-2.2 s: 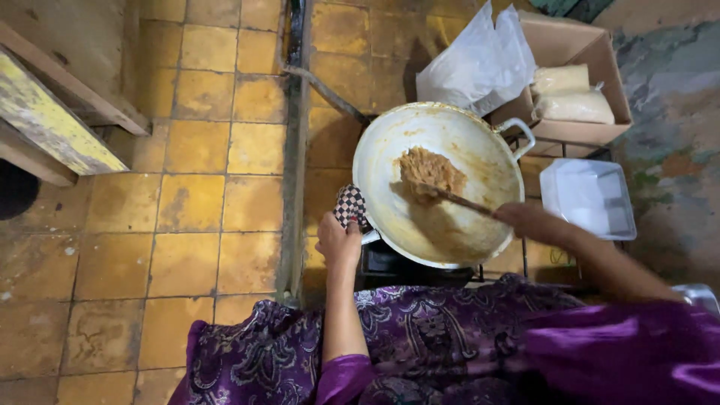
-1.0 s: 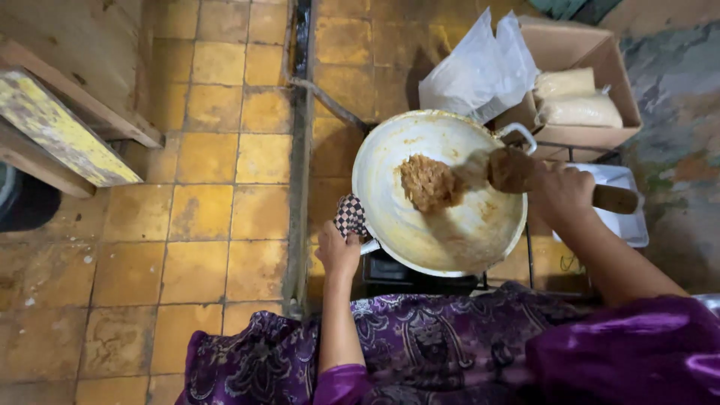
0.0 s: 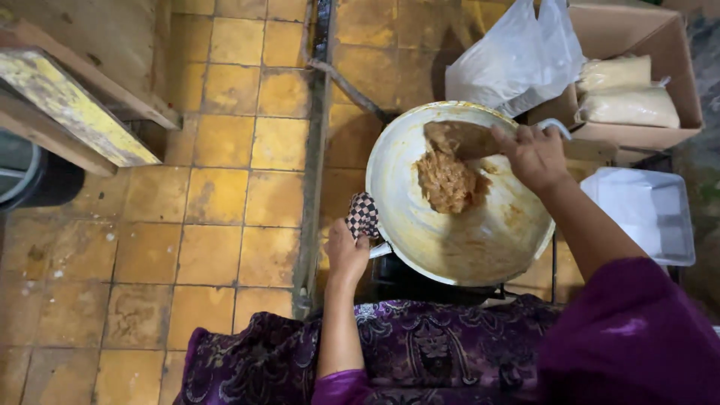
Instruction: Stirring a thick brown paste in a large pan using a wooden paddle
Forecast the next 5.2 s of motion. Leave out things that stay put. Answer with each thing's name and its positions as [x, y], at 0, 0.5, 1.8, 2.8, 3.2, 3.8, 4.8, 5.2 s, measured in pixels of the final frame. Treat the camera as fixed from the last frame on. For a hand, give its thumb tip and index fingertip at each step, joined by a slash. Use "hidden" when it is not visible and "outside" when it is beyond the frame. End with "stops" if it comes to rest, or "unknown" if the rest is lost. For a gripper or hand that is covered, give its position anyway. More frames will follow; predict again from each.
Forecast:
wooden paddle: [486, 139] [559, 172] [578, 191] [588, 184] [517, 221] [495, 206] [509, 206] [496, 225]
right hand: [506, 151]/[495, 128] [560, 166]/[556, 168] [534, 196]/[543, 186] [529, 218]/[558, 207] [501, 232]/[509, 213] [497, 191]/[481, 211] [533, 224]/[538, 225] [504, 235]/[502, 226]

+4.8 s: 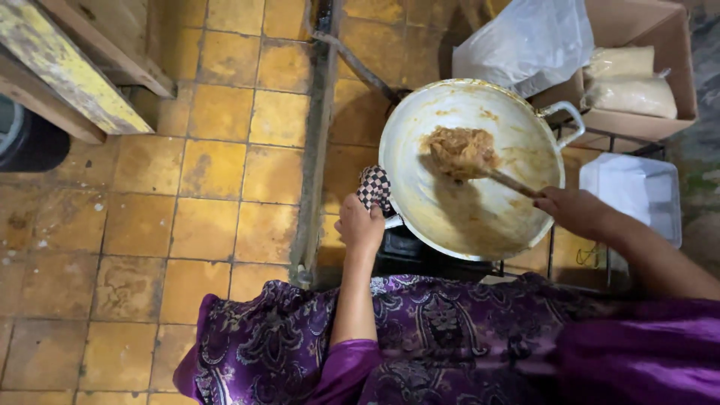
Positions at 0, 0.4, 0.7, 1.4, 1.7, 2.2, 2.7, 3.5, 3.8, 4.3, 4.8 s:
wooden paddle: [515, 186] [500, 205] [545, 211] [459, 206] [458, 166] [506, 191] [532, 203] [553, 225] [552, 223] [561, 212] [606, 188]
right hand: [538, 203]/[542, 205] [508, 215]/[505, 206] [552, 224]/[543, 213] [456, 207]/[459, 210] [458, 161]/[452, 171] [510, 191]/[501, 201] [539, 208]/[530, 211] [570, 246]/[565, 245] [578, 246]/[553, 231] [571, 224]/[573, 219] [593, 195]/[622, 183]

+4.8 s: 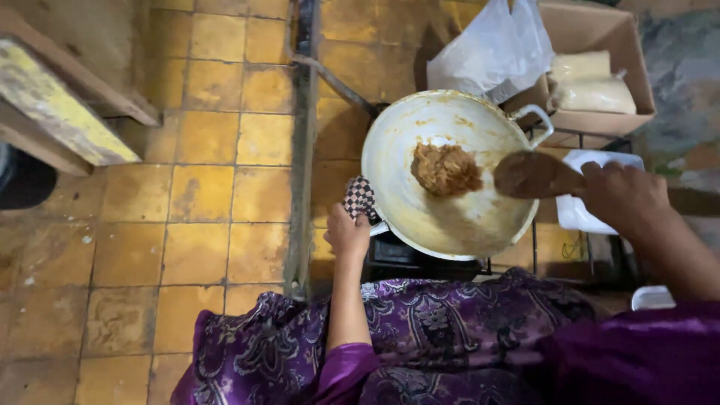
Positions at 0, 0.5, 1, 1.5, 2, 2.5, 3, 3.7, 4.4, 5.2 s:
wooden paddle: [579, 183] [513, 199] [469, 187] [508, 194] [507, 184] [533, 176] [474, 132] [521, 199] [535, 208] [580, 187]
right hand: [568, 190]/[594, 178] [505, 206]/[509, 196] [474, 181]/[465, 195] [510, 190]/[501, 207] [526, 198]/[533, 194] [539, 185]/[547, 167] [487, 145]/[465, 129] [541, 220]/[512, 191] [560, 229]/[528, 199] [580, 193]/[595, 193]

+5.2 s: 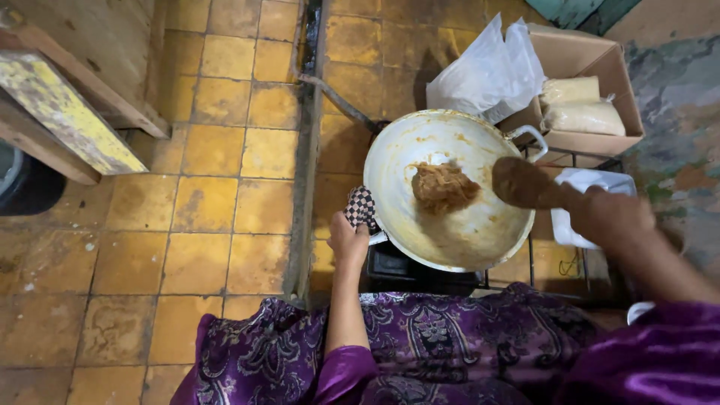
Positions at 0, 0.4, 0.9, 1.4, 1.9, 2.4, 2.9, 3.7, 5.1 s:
wooden paddle: [568, 200] [543, 193] [532, 182] [515, 161] [487, 143] [533, 212] [518, 201] [529, 201] [510, 219]
left hand: [360, 225]/[348, 221] [360, 229]/[347, 221] [361, 228]/[348, 218] [358, 228]/[347, 222] [359, 226]/[347, 222] [362, 215]/[349, 216] [407, 313]/[394, 314] [421, 310]/[422, 313] [352, 215]/[342, 202]
right hand: [568, 206]/[583, 205] [544, 200]/[547, 200] [530, 190]/[534, 184] [522, 168]/[517, 162] [504, 152]/[476, 133] [552, 228]/[526, 209] [543, 221]/[525, 200] [554, 229]/[538, 200] [519, 230]/[518, 219]

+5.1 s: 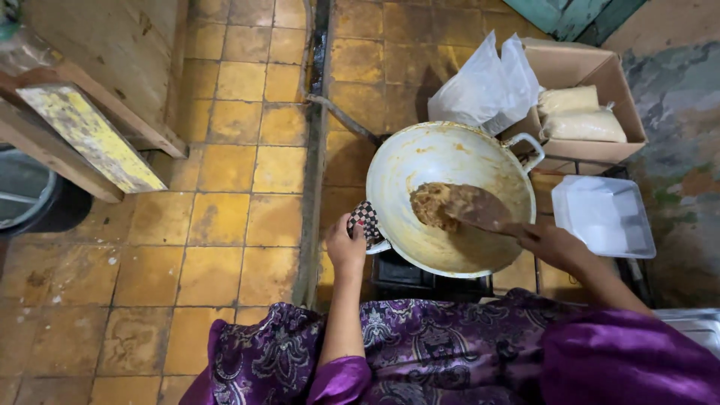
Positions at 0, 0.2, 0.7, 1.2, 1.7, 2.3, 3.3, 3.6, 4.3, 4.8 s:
wooden paddle: [512, 227] [549, 219] [532, 239] [531, 235] [574, 204] [563, 196] [487, 148] [507, 135] [507, 195] [524, 206]
left hand: [357, 226]/[348, 214] [356, 229]/[350, 218] [353, 234]/[345, 233] [353, 240]/[347, 243] [364, 234]/[349, 240] [367, 237]/[351, 239] [366, 245]/[352, 235] [367, 245]/[354, 235] [366, 240]/[353, 233] [366, 237]/[356, 230]
right hand: [521, 237]/[520, 227] [546, 235]/[545, 207] [550, 249]/[533, 225] [535, 249]/[529, 225] [574, 210]/[578, 211] [556, 201]/[557, 193] [494, 156]/[492, 147] [503, 142]/[498, 136] [522, 205]/[500, 189] [534, 219]/[527, 200]

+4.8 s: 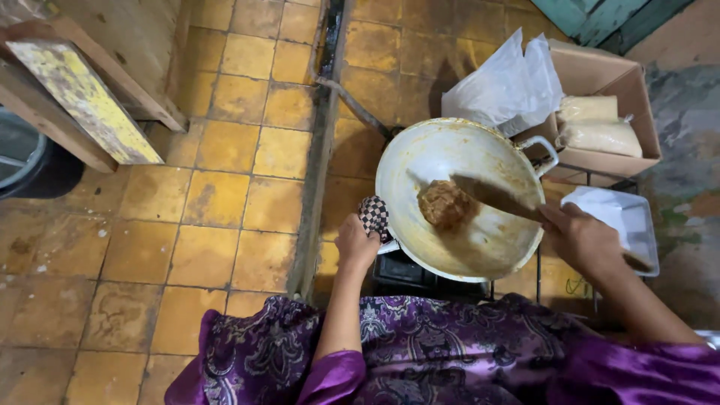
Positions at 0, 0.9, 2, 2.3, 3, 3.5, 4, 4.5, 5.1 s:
wooden paddle: [538, 216] [554, 236] [544, 232] [564, 226] [572, 218] [569, 196] [588, 184] [574, 197] [549, 202]
right hand: [547, 231]/[542, 211] [545, 242]/[545, 231] [543, 236]/[548, 247] [558, 232]/[564, 227] [556, 221]/[568, 220] [554, 192]/[554, 196] [557, 182]/[564, 182] [545, 189]/[561, 194] [534, 195]/[540, 195]

